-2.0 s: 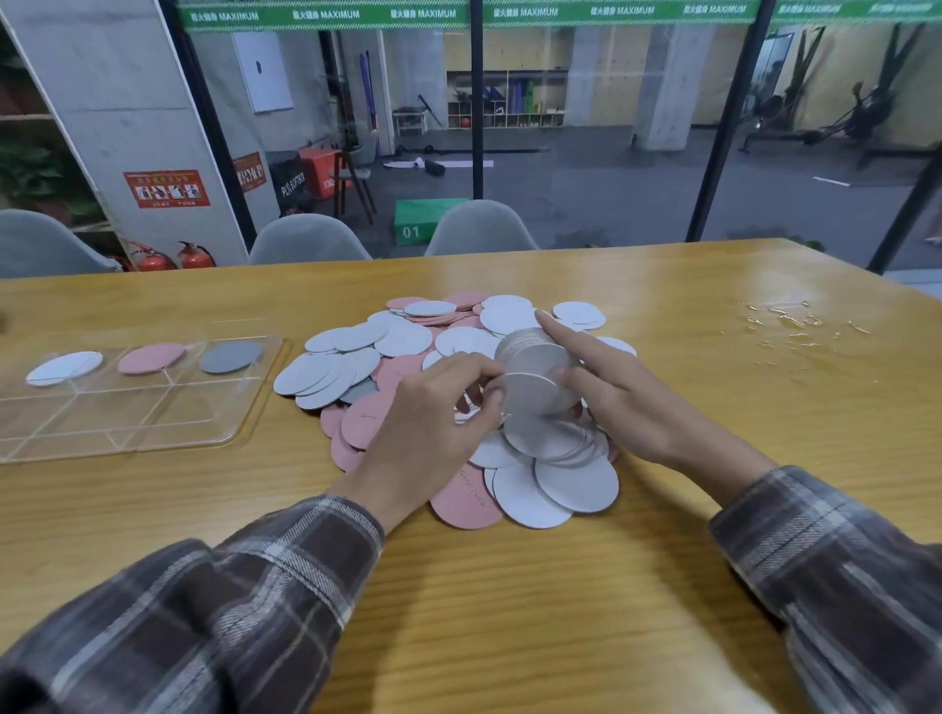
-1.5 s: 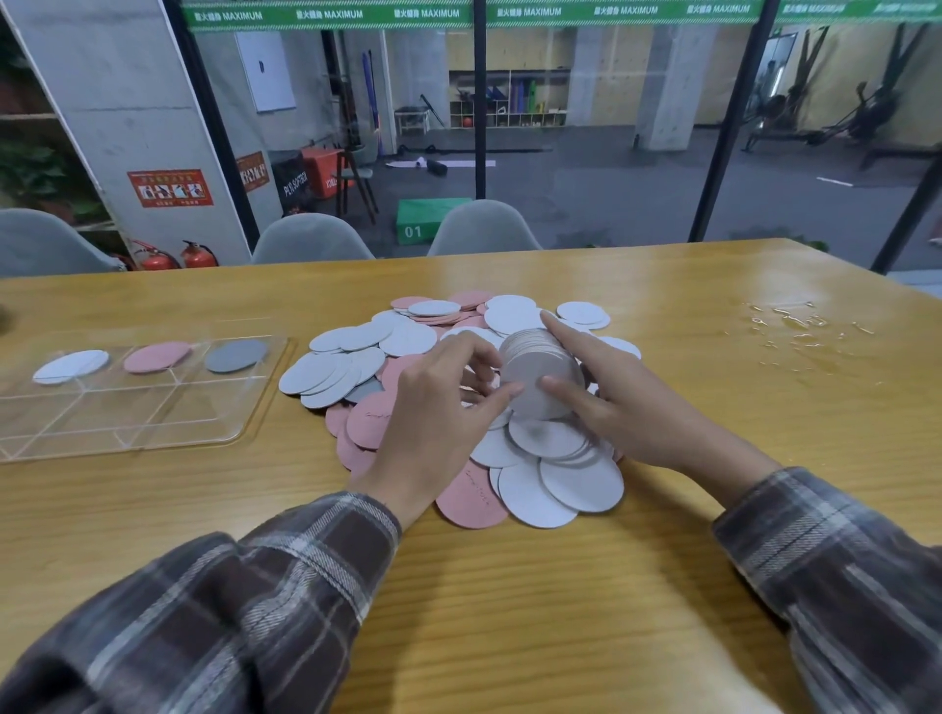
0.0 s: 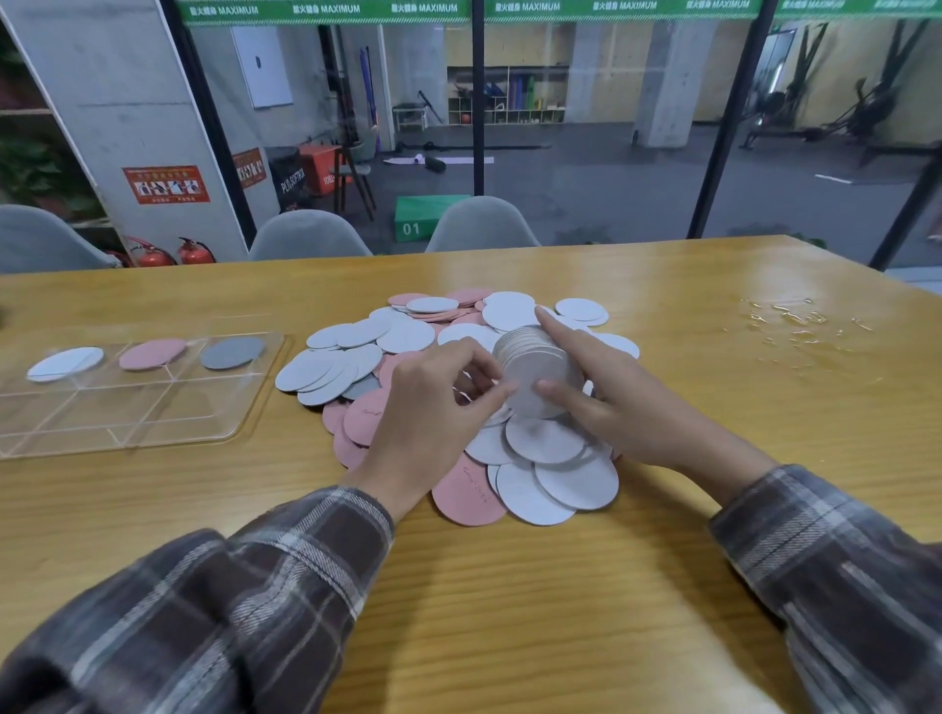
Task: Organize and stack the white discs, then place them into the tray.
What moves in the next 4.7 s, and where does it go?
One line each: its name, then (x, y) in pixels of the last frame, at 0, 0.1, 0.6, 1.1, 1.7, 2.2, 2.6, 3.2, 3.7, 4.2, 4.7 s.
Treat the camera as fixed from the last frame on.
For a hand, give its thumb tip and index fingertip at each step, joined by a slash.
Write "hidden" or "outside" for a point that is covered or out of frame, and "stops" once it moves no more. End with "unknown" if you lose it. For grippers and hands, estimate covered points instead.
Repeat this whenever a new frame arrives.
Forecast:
thick stack of white discs: (536, 372) (537, 371) (547, 365) (535, 372) (555, 362) (565, 369) (554, 369) (557, 371) (558, 366) (555, 379) (571, 365)
white disc: (546, 437) (546, 437) (531, 393) hidden hidden hidden hidden hidden hidden hidden hidden
white disc: hidden hidden hidden hidden (554, 434) (546, 408) (550, 390) hidden hidden hidden hidden
white disc: hidden hidden hidden hidden hidden (554, 446) (554, 446) (554, 449) (541, 419) (551, 391) hidden
left hand: (513, 386)/(496, 380) (538, 420)/(515, 405) (514, 397)/(513, 391) (509, 384)/(492, 378) (546, 456)/(541, 434) (508, 407)/(518, 400) (517, 379)/(513, 369) (559, 465)/(537, 422) (520, 404)/(522, 387) (523, 381)/(511, 374) (571, 456)/(553, 435)
right hand: (539, 383)/(539, 309) (541, 384)/(543, 306) (561, 367)/(547, 306) (541, 379)/(535, 309) (560, 367)/(558, 309) (577, 369)/(568, 309) (575, 365)/(558, 310) (568, 385)/(565, 322) (567, 382)/(559, 315) (556, 391)/(554, 317) (573, 375)/(576, 310)

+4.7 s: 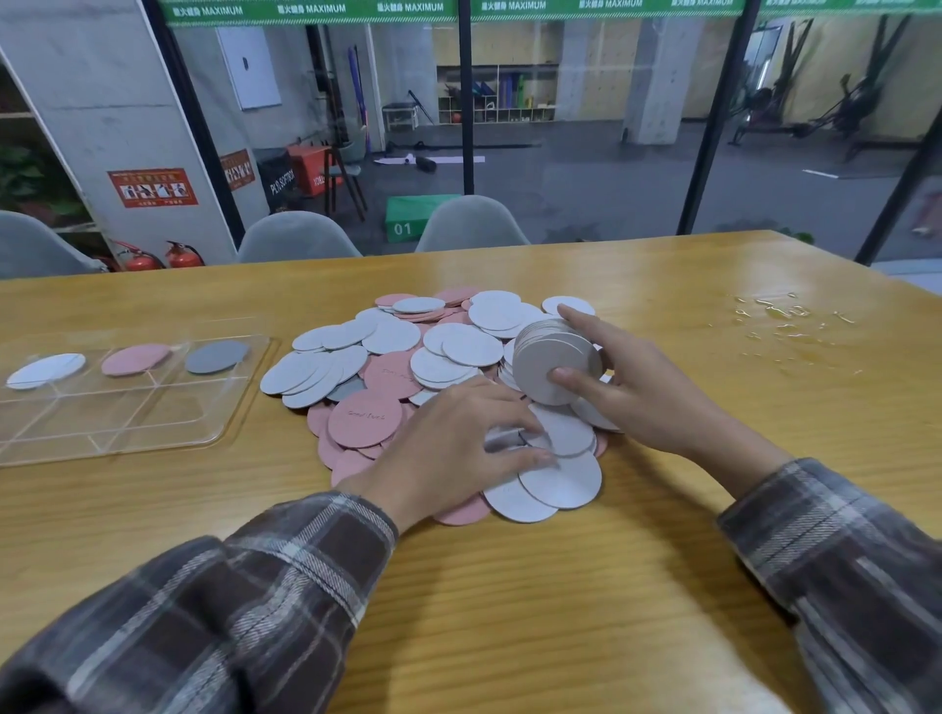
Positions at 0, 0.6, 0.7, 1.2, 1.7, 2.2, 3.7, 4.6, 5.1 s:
white disc: (558, 430) (549, 445) (548, 445) (533, 393) hidden hidden hidden hidden hidden
white disc: (562, 478) (562, 478) (562, 478) (562, 478) (562, 478) (545, 464) hidden hidden hidden
white disc: hidden hidden hidden hidden hidden hidden (554, 447) (559, 449) (532, 408)
left hand: (555, 453)/(538, 432) (548, 462)/(534, 408) (545, 460)/(532, 416) (508, 392)/(494, 392) (518, 390)/(492, 393) (536, 456)/(531, 429) (555, 456)/(523, 452) (529, 441)/(545, 411) (505, 393)/(515, 374)
right hand: (557, 373)/(559, 307) (557, 371)/(557, 303) (556, 372)/(550, 303) (563, 361)/(533, 322) (545, 386)/(533, 315) (549, 383)/(543, 316) (556, 385)/(554, 310) (556, 385)/(555, 308) (560, 382)/(546, 318)

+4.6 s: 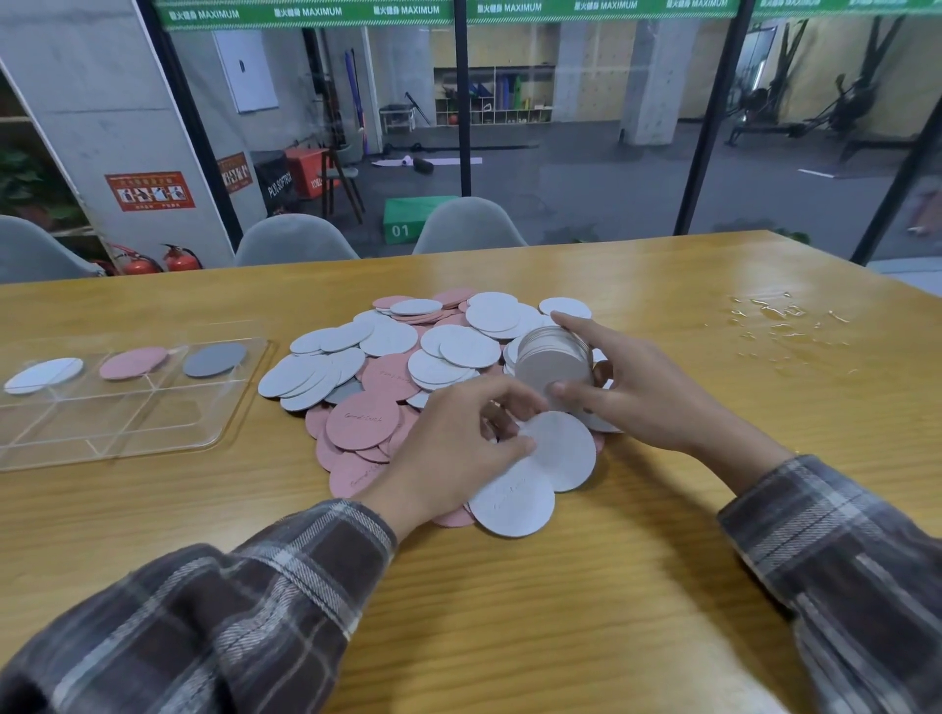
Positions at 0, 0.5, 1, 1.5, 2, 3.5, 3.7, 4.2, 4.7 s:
thick stack of white discs: (553, 368) (551, 367) (544, 378) (549, 375) (547, 375) (529, 388) (529, 384) (528, 387) (521, 391)
white disc: (556, 450) (529, 410) (541, 393) hidden hidden hidden hidden hidden hidden
white disc: hidden (539, 456) (539, 456) (530, 455) (521, 414) hidden hidden hidden hidden
white disc: (512, 499) (512, 499) (512, 499) (512, 499) (512, 499) (476, 497) (482, 437) (486, 410) (502, 411)
left hand: (526, 442)/(542, 413) (502, 395)/(512, 376) (500, 381)/(498, 373) (540, 458)/(526, 421) (507, 402)/(494, 394) (495, 478)/(493, 452) (483, 417)/(472, 404) (475, 397)/(459, 395) (487, 401)/(468, 401)
right hand: (553, 386)/(552, 309) (557, 384)/(542, 320) (547, 397)/(546, 320) (550, 391)/(554, 321) (554, 399)/(543, 330) (531, 409)/(532, 333) (530, 408)/(530, 334) (538, 418)/(531, 335) (524, 423)/(528, 331)

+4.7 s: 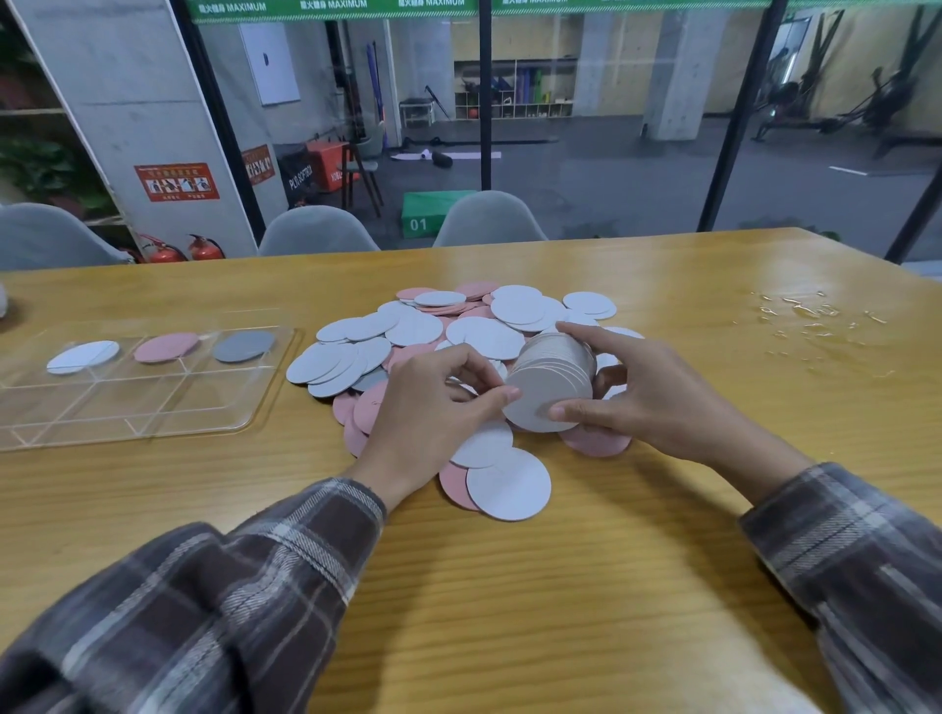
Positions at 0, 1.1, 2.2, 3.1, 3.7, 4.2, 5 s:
thick stack of white discs: (549, 383) (532, 373) (524, 384) (530, 383) (526, 386) (526, 396) (553, 422)
white disc: (483, 443) (487, 459) (514, 404) hidden hidden hidden hidden
white disc: (509, 484) (509, 484) (509, 484) (489, 482) (506, 411) hidden hidden
left hand: (515, 392)/(495, 391) (496, 473)/(482, 427) (496, 399)/(471, 386) (502, 459)/(494, 438) (492, 403)/(467, 395) (513, 414)/(492, 336) (546, 442)/(517, 348)
right hand: (551, 415)/(556, 323) (530, 391)/(541, 315) (522, 410)/(526, 334) (531, 405)/(534, 330) (554, 416)/(525, 345) (533, 422)/(527, 347) (545, 463)/(574, 350)

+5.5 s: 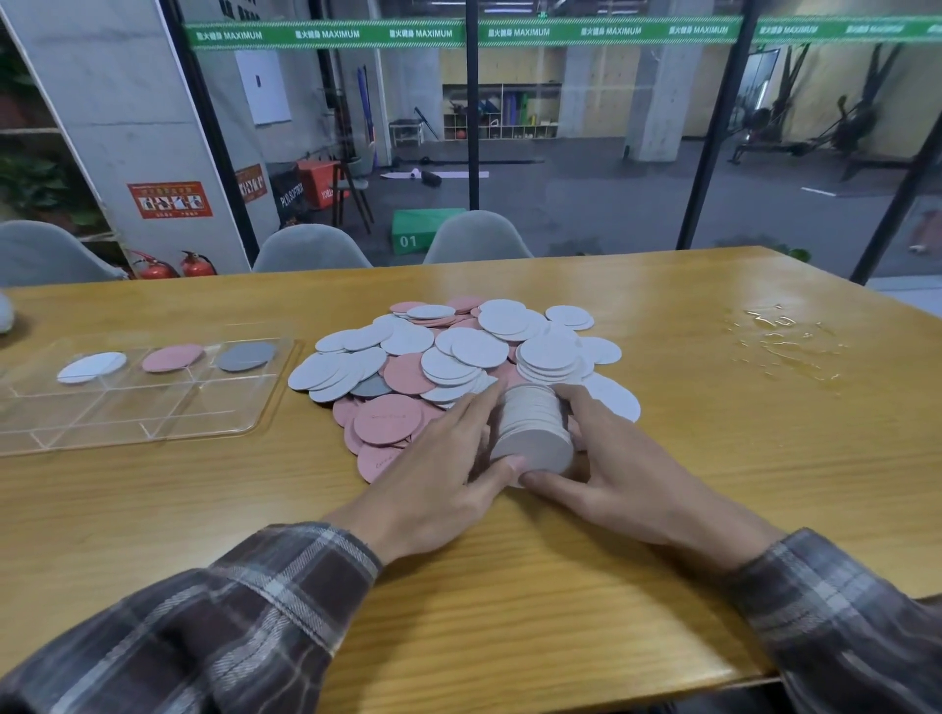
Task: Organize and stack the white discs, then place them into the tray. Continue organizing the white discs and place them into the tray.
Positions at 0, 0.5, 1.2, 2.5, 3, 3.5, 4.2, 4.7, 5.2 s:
thick stack of white discs: (531, 431) (526, 439) (411, 406) (101, 348) (100, 355) (79, 349) stops
left hand: (523, 456)/(505, 371) (525, 446)/(509, 385) (377, 429)/(377, 375) (35, 312)/(43, 347) (32, 316)/(32, 360) (152, 302)/(148, 294) (387, 380)/(372, 349) (384, 390)/(398, 366) (376, 404)/(368, 363)
right hand: (521, 475)/(534, 391) (528, 466)/(519, 399) (412, 419)/(419, 372) (78, 313)/(120, 345) (78, 312)/(121, 346) (202, 312)/(207, 298) (449, 375)/(437, 357) (426, 379)/(427, 373) (424, 385)/(427, 380)

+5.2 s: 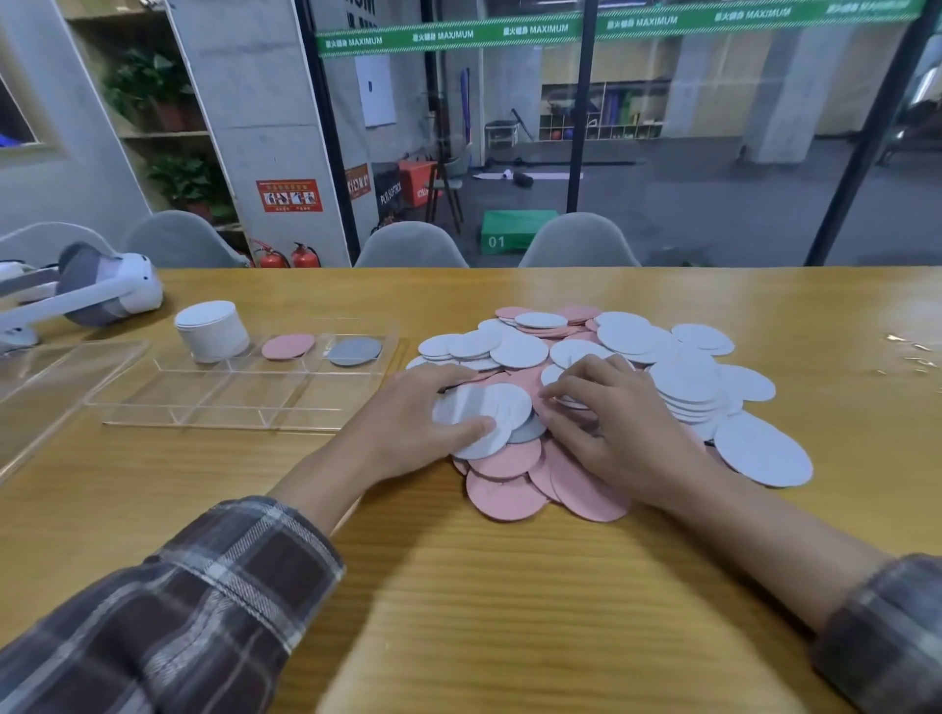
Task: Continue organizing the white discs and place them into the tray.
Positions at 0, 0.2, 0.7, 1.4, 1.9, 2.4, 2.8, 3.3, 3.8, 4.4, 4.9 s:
thin stack of white discs: (464, 411) (469, 408) (528, 410) (558, 399) (555, 399) (558, 402) (554, 396) (558, 395) (551, 399) (570, 391) (574, 389)
white disc: hidden hidden hidden (482, 418) (488, 421) (513, 410) hidden hidden hidden hidden hidden
white disc: hidden hidden hidden hidden hidden (469, 441) (481, 429) (489, 430) (547, 400) hidden hidden
white disc: hidden hidden hidden hidden hidden hidden hidden hidden hidden (499, 418) (543, 402)
left hand: (487, 420)/(480, 373) (499, 425)/(476, 378) (502, 393)/(496, 390) (499, 425)/(482, 387) (477, 402)/(478, 389) (489, 389)/(484, 387) (496, 403)/(480, 391) (488, 401)/(482, 399) (520, 394)/(504, 398) (494, 415)/(484, 392) (512, 393)/(502, 391)
right hand: (544, 407)/(543, 400) (544, 411)/(540, 398) (521, 401)/(528, 390) (552, 390)/(559, 385) (559, 384)/(555, 381) (555, 378)/(544, 389) (558, 387)/(559, 380) (568, 381)/(562, 380) (561, 378)/(553, 379) (575, 378)/(568, 366) (587, 364)/(563, 375)

